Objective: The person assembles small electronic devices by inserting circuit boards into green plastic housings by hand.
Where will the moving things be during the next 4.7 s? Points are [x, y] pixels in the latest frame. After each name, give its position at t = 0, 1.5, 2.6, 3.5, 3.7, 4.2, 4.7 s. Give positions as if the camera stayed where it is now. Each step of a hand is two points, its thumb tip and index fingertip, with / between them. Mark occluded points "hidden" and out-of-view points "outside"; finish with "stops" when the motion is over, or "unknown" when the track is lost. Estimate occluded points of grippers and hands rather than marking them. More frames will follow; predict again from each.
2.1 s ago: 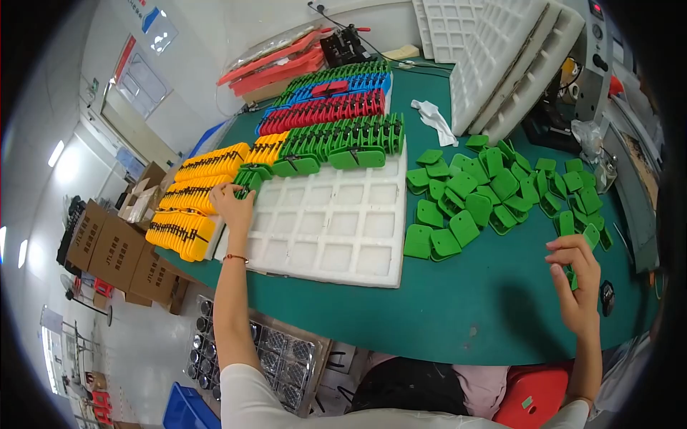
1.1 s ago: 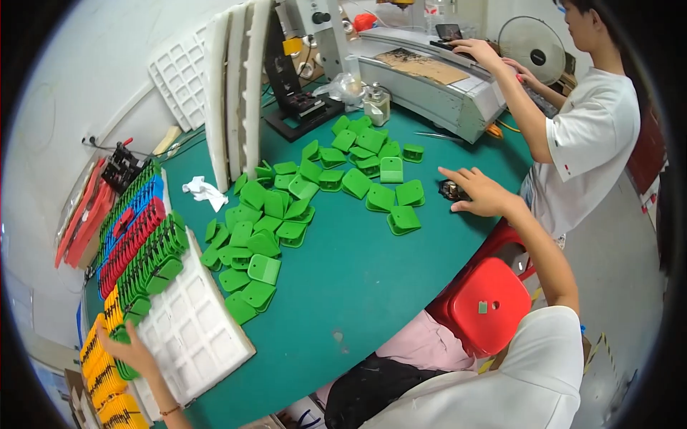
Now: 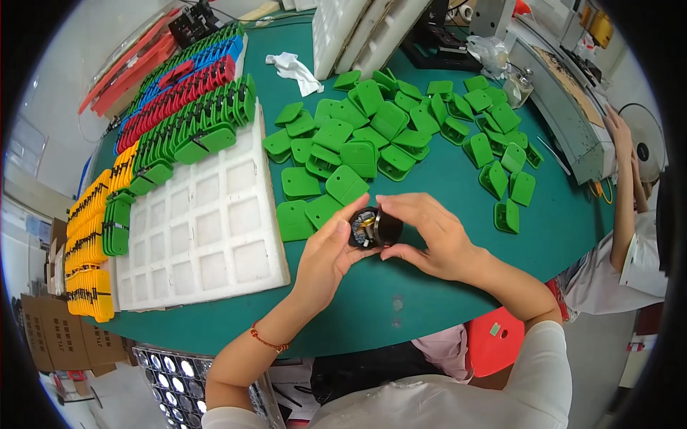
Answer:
round black watch case: [372, 227] [379, 244] [380, 256] [382, 269] [387, 254] [387, 259] [386, 248]
right hand: [388, 255]/[386, 205] [391, 268]/[385, 230] [391, 262]/[393, 242] [385, 280]/[395, 262] [388, 272]/[396, 243] [389, 272]/[394, 246] [397, 259]/[393, 234]

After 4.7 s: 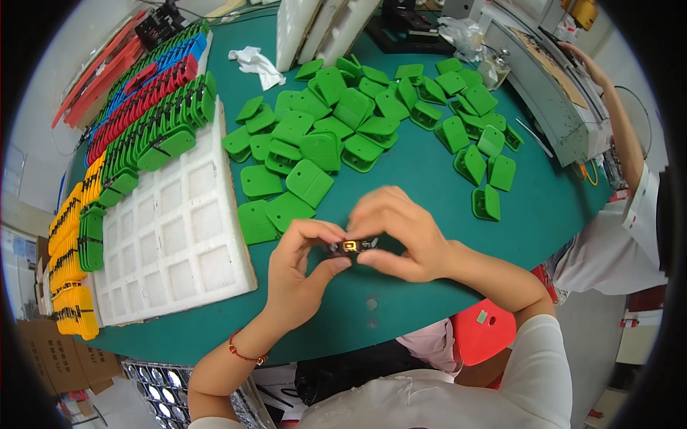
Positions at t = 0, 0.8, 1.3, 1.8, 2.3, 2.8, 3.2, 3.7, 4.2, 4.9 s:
round black watch case: [350, 247] [335, 230] [328, 232] [338, 222] [359, 243] hidden hidden hidden hidden hidden
round black watch case: hidden hidden [541, 197] [541, 197] [541, 197] [541, 197] [541, 197] [541, 197] [540, 189] [539, 176]
green plastic clip: [452, 133] [381, 194] [367, 237] [330, 260] [350, 269] [236, 217] hidden hidden hidden hidden
green plastic clip: [485, 203] [485, 203] [474, 196] [457, 187] [373, 215] [282, 162] [93, 215] [99, 213] hidden hidden
left hand: [348, 264]/[338, 238] [337, 245]/[319, 226] [331, 254]/[320, 225] [335, 238]/[338, 215] [374, 264]/[365, 228] [270, 207]/[252, 185] [101, 225]/[87, 226] [106, 225]/[94, 225] [110, 221]/[93, 220] [288, 271]/[280, 232]
right hand: [366, 256]/[360, 230] [398, 199]/[390, 174] [439, 220]/[423, 181] [466, 213]/[472, 192] [387, 199]/[398, 187] [414, 198]/[391, 161] [402, 193]/[391, 156] [427, 190]/[420, 155] [538, 197]/[540, 167] [522, 186]/[556, 151]

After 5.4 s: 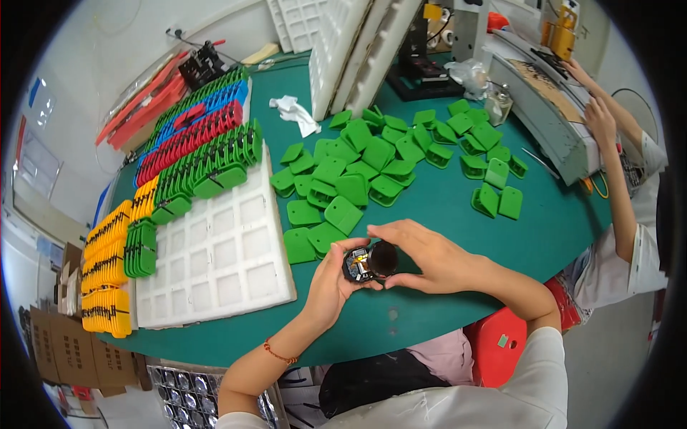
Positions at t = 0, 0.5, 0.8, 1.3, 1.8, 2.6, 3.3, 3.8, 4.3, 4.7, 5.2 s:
round black watch case: [368, 263] [372, 256] [376, 260] [381, 269] [380, 272] [380, 275] [381, 277] [381, 277] [378, 278] [382, 275] [383, 287]
left hand: [333, 241]/[369, 241] [346, 251]/[364, 228] [358, 260]/[366, 231] [372, 277]/[380, 237] [371, 282]/[378, 242] [374, 292]/[378, 244] [376, 293]/[379, 243] [376, 292]/[378, 243] [379, 286]/[374, 260] [378, 280]/[377, 258] [363, 291]/[376, 272]
right hand: [392, 284]/[374, 230] [399, 272]/[386, 237] [397, 276]/[384, 245] [400, 281]/[384, 255] [400, 281]/[383, 258] [401, 283]/[382, 261] [400, 283]/[383, 263] [400, 284]/[383, 263] [389, 293]/[379, 269] [395, 284]/[391, 267] [392, 295]/[396, 280]

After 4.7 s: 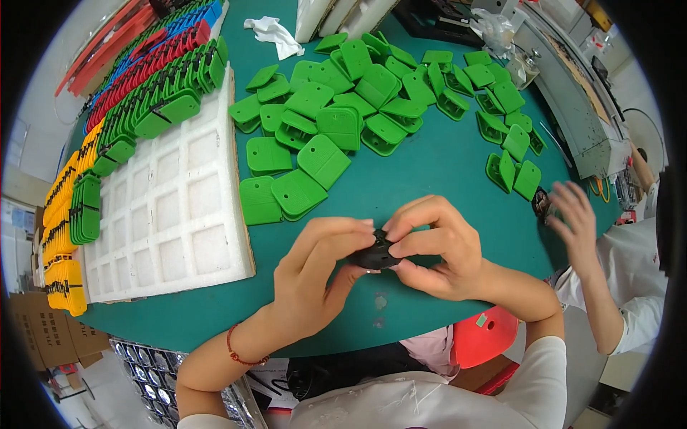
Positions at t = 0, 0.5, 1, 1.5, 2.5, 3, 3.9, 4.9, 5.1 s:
round black watch case: [375, 253] [374, 268] [375, 270] [373, 271] [377, 272] [374, 262] [371, 269] [379, 249] [376, 251]
green plastic clip: [500, 171] [500, 171] [500, 171] [500, 171] [500, 171] [500, 171] [500, 171] [436, 239] [411, 255]
left hand: [368, 258]/[373, 231] [345, 268]/[367, 250] [350, 269]/[367, 253] [361, 271]/[365, 257] [375, 281]/[364, 274] [372, 269]/[371, 254] [370, 277]/[352, 267] [374, 264]/[359, 246] [373, 267]/[362, 249]
right hand: [390, 265]/[392, 247] [384, 280]/[395, 264] [382, 281]/[402, 271] [385, 279]/[396, 266] [394, 272]/[395, 254] [392, 268]/[387, 249] [385, 276]/[379, 255] [436, 262]/[467, 228] [419, 275]/[448, 243]

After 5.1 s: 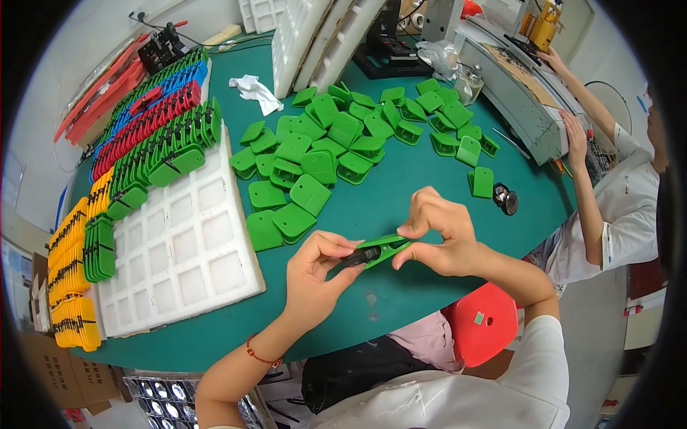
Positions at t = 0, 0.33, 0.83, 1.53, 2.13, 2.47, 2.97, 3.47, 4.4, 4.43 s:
round black watch case: [360, 256] [357, 260] [327, 238] [346, 248] hidden hidden hidden hidden hidden hidden
round black watch case: [506, 198] [506, 198] [506, 198] [506, 198] [506, 198] [506, 198] [506, 198] [493, 192] [345, 236] [346, 237]
green plastic clip: [384, 250] [381, 258] [339, 267] [343, 270] [153, 208] hidden hidden hidden hidden hidden
green plastic clip: [481, 182] [472, 176] [418, 174] [349, 222] [171, 174] [100, 228] hidden hidden hidden hidden
left hand: [359, 270]/[348, 255] [354, 272]/[343, 255] [332, 244]/[328, 212] [359, 255]/[339, 218] [180, 200]/[163, 183] [113, 237]/[99, 231] [118, 231]/[93, 218] [301, 276]/[312, 261] [314, 229]/[336, 214] [316, 231]/[336, 212]
right hand: [396, 267]/[412, 238] [463, 199]/[462, 166] [427, 189]/[423, 155] [353, 216]/[360, 206] [438, 218]/[433, 157] [489, 199]/[486, 158] [509, 212]/[512, 169] [488, 207]/[497, 167] [368, 257]/[354, 221] [370, 256]/[357, 220]

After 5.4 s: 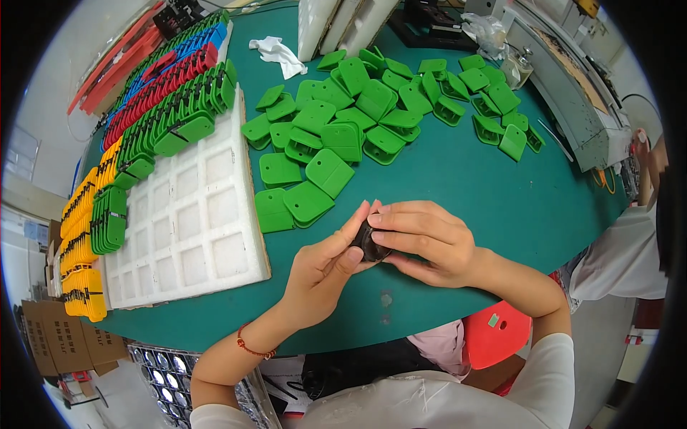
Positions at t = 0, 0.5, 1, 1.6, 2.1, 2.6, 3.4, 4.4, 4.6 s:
round black watch case: [372, 241] [372, 243] [372, 244] [376, 258] [376, 270] [375, 272] [377, 271] [378, 271] [369, 272]
left hand: [359, 249]/[369, 203] [360, 251]/[367, 207] [362, 255]/[368, 210] [381, 269]/[375, 242] [381, 273]/[377, 254] [382, 277]/[373, 262] [371, 276]/[366, 263] [374, 277]/[371, 263] [371, 268]/[375, 247]
right hand: [395, 255]/[382, 236] [395, 255]/[380, 238] [394, 256]/[382, 240] [392, 262]/[390, 242] [391, 278]/[395, 263] [391, 277]/[397, 266] [385, 282]/[387, 260] [392, 276]/[389, 260] [381, 281]/[377, 259]

